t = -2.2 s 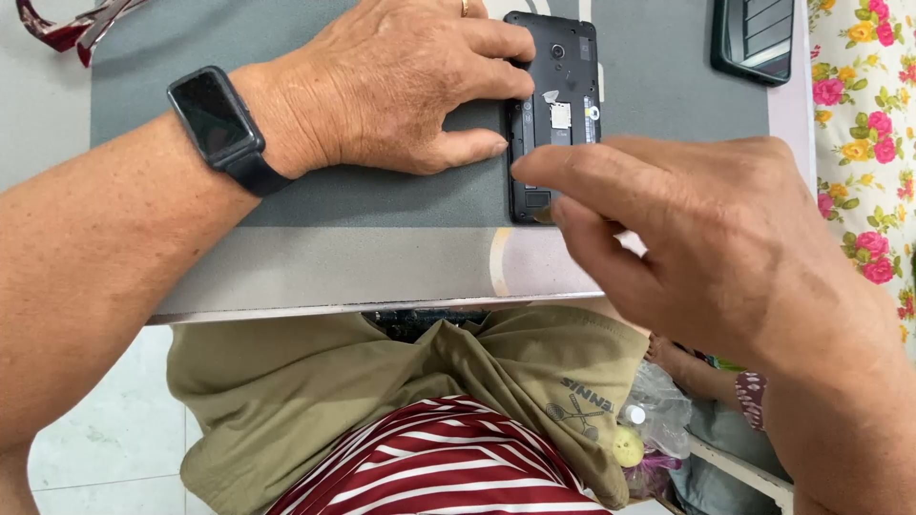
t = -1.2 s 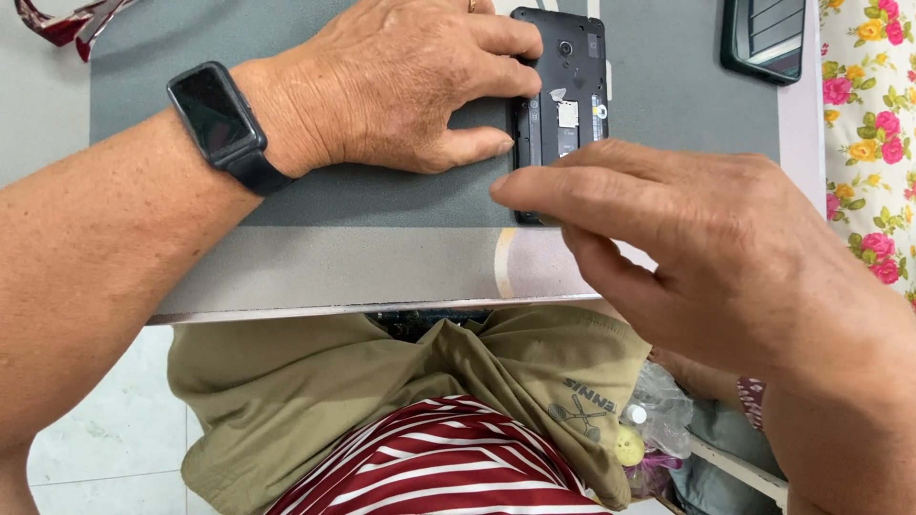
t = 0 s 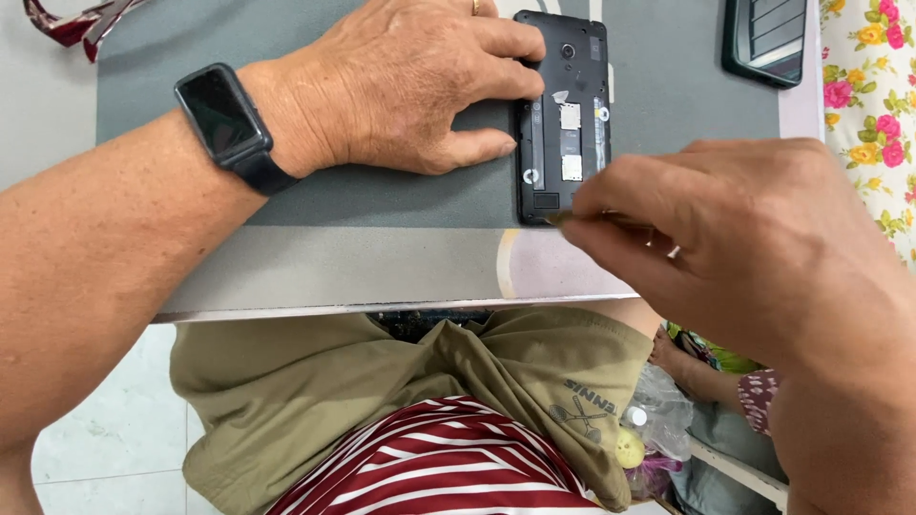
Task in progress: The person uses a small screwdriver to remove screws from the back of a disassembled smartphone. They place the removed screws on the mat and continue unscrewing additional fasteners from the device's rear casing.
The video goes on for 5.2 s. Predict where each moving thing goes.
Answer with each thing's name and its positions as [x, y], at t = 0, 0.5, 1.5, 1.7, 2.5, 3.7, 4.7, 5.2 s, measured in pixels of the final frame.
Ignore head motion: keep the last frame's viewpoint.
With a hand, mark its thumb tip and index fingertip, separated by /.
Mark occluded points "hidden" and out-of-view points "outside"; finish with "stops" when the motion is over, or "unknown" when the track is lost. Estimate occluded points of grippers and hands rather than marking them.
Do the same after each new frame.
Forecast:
small brass screwdriver: [618, 222] [593, 216] [626, 214] [570, 218] [612, 210] [615, 213] [620, 219] hidden
right hand: [579, 213]/[602, 235] [599, 195]/[548, 174] [578, 208]/[561, 179] [594, 197]/[577, 167] [590, 199]/[557, 160] [593, 200]/[550, 175] [571, 197]/[549, 174] [583, 219]/[549, 220]

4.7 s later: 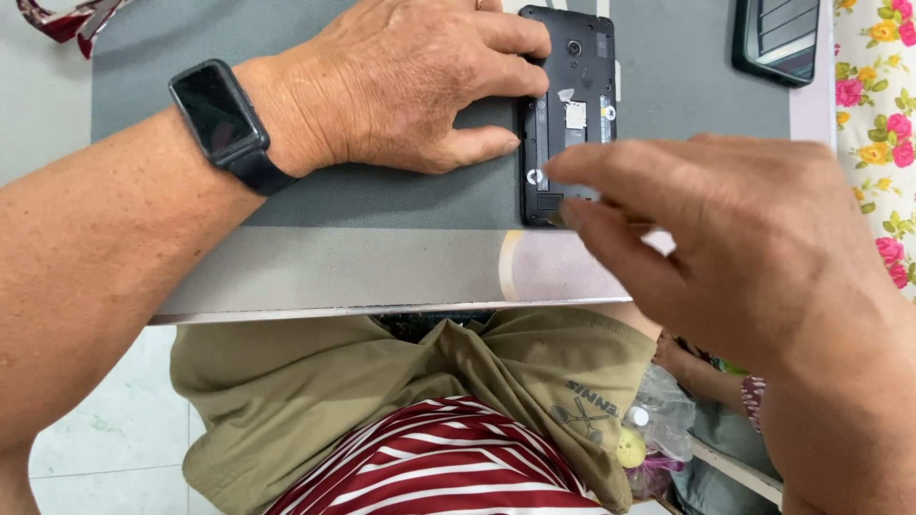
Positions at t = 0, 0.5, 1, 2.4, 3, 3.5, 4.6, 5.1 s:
small brass screwdriver: [630, 220] hidden hidden [614, 219] [574, 227] [619, 218] [566, 217] hidden
left hand: [513, 138]/[524, 98] [510, 142]/[521, 101] [510, 140]/[526, 94] [510, 139]/[517, 99] [512, 139]/[513, 101] [509, 139]/[513, 101] [510, 143]/[518, 95] [508, 141]/[510, 110]
right hand: [579, 197]/[556, 173] [591, 220]/[557, 221] [592, 219]/[561, 214] [562, 209]/[549, 179] [607, 224]/[530, 205] [581, 212]/[556, 173] [590, 210]/[562, 177] [616, 214]/[553, 187]

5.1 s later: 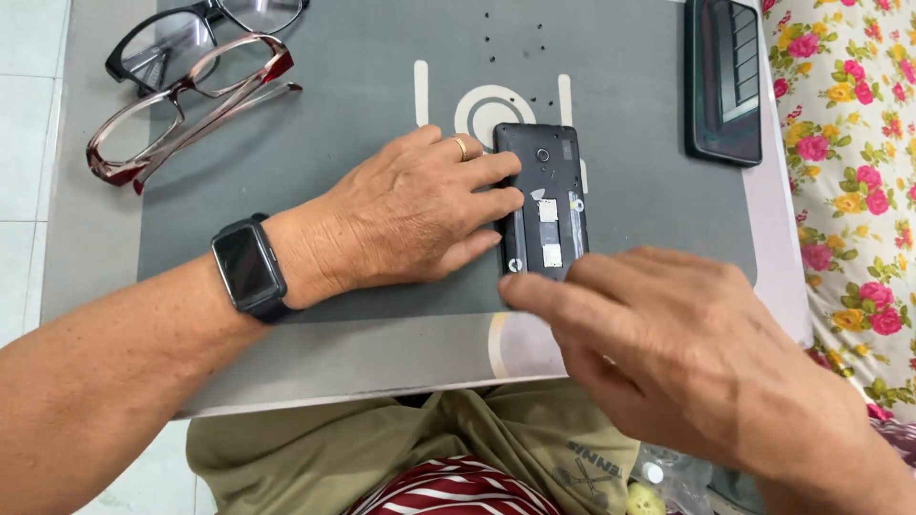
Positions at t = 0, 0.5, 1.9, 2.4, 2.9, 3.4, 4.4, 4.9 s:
right hand: [575, 307]/[517, 291] [557, 305]/[507, 277] [553, 300]/[515, 276] [554, 313]/[512, 291] [559, 315]/[502, 299] [542, 316]/[514, 294] [543, 340]/[506, 308] [548, 326]/[513, 298]

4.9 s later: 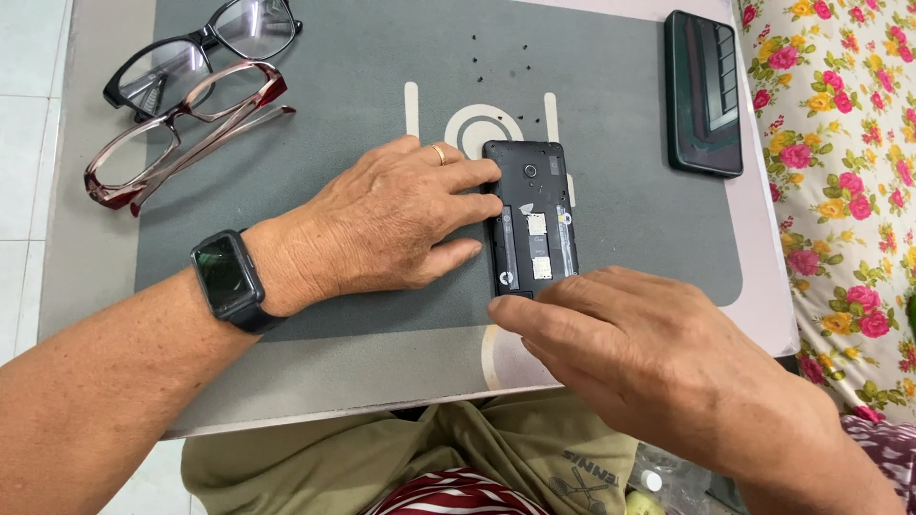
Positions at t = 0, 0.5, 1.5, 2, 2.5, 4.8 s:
small brass screwdriver: hidden hidden [532, 319] [559, 312] hidden hidden
right hand: [538, 338]/[504, 311] [545, 338]/[499, 334] [544, 325]/[513, 284] [563, 324]/[546, 286] [672, 9]/[682, 5] unknown

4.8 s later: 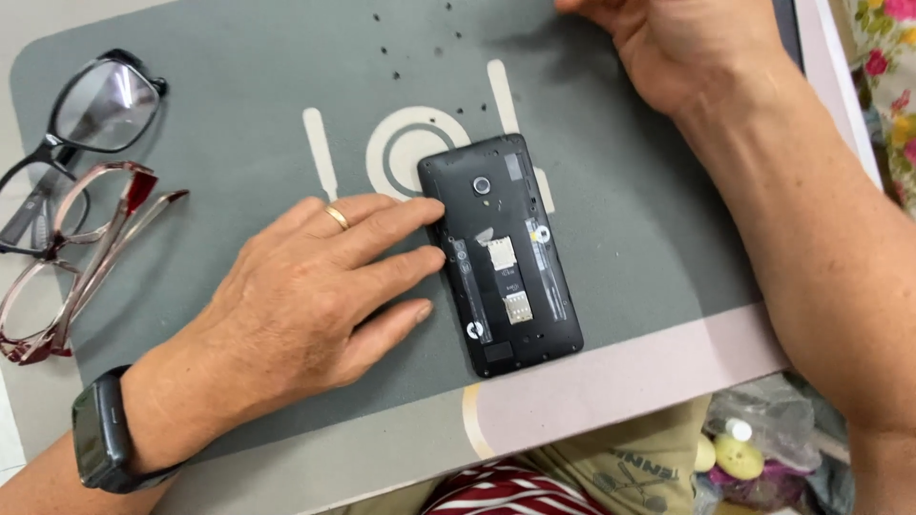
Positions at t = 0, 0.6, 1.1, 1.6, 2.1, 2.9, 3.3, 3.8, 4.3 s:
left hand: [420, 297]/[431, 262] [408, 291]/[421, 257] [419, 302]/[428, 264] [418, 300]/[426, 268] [416, 302]/[427, 268] [408, 279]/[415, 244] [387, 236]/[394, 221] [375, 202]/[387, 212] [374, 193]/[386, 203]

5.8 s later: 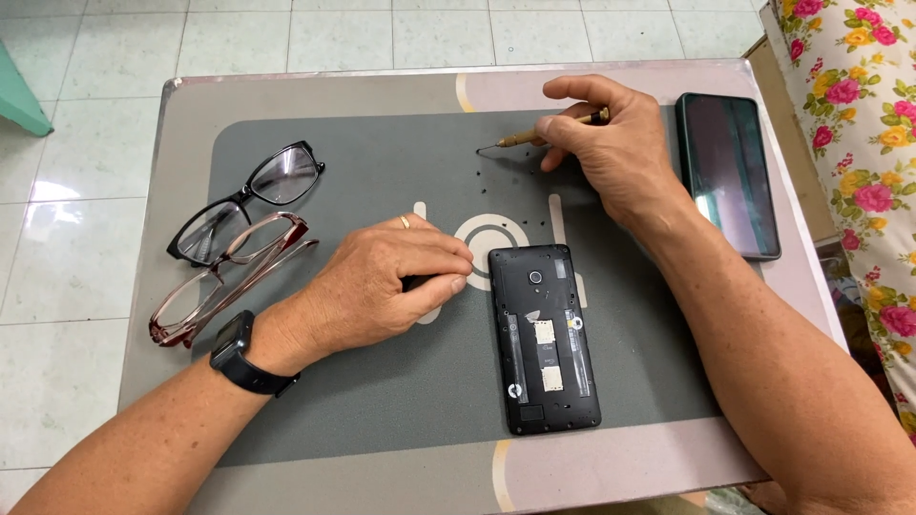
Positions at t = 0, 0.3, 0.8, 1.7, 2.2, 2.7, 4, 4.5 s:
small brass screwdriver: [541, 133] [551, 124] [576, 136] [591, 149] [598, 169] [590, 246] [579, 249] [579, 250]
tiny black screw: [478, 152] [484, 136] [502, 143] [506, 154] [516, 176] [512, 254] [503, 254] [503, 256]
left hand: [462, 276]/[466, 279] [460, 275]/[466, 279] [459, 272]/[465, 279] [459, 273]/[462, 281] [460, 273]/[463, 281] [463, 278]/[471, 284] [467, 294]/[476, 296] [464, 294]/[474, 296]
right hand: [541, 126]/[542, 95] [553, 114]/[557, 90] [583, 116]/[580, 103] [603, 143]/[601, 106] [612, 169]/[614, 123] [598, 247]/[601, 210] [584, 249]/[589, 215] [583, 246]/[587, 216]

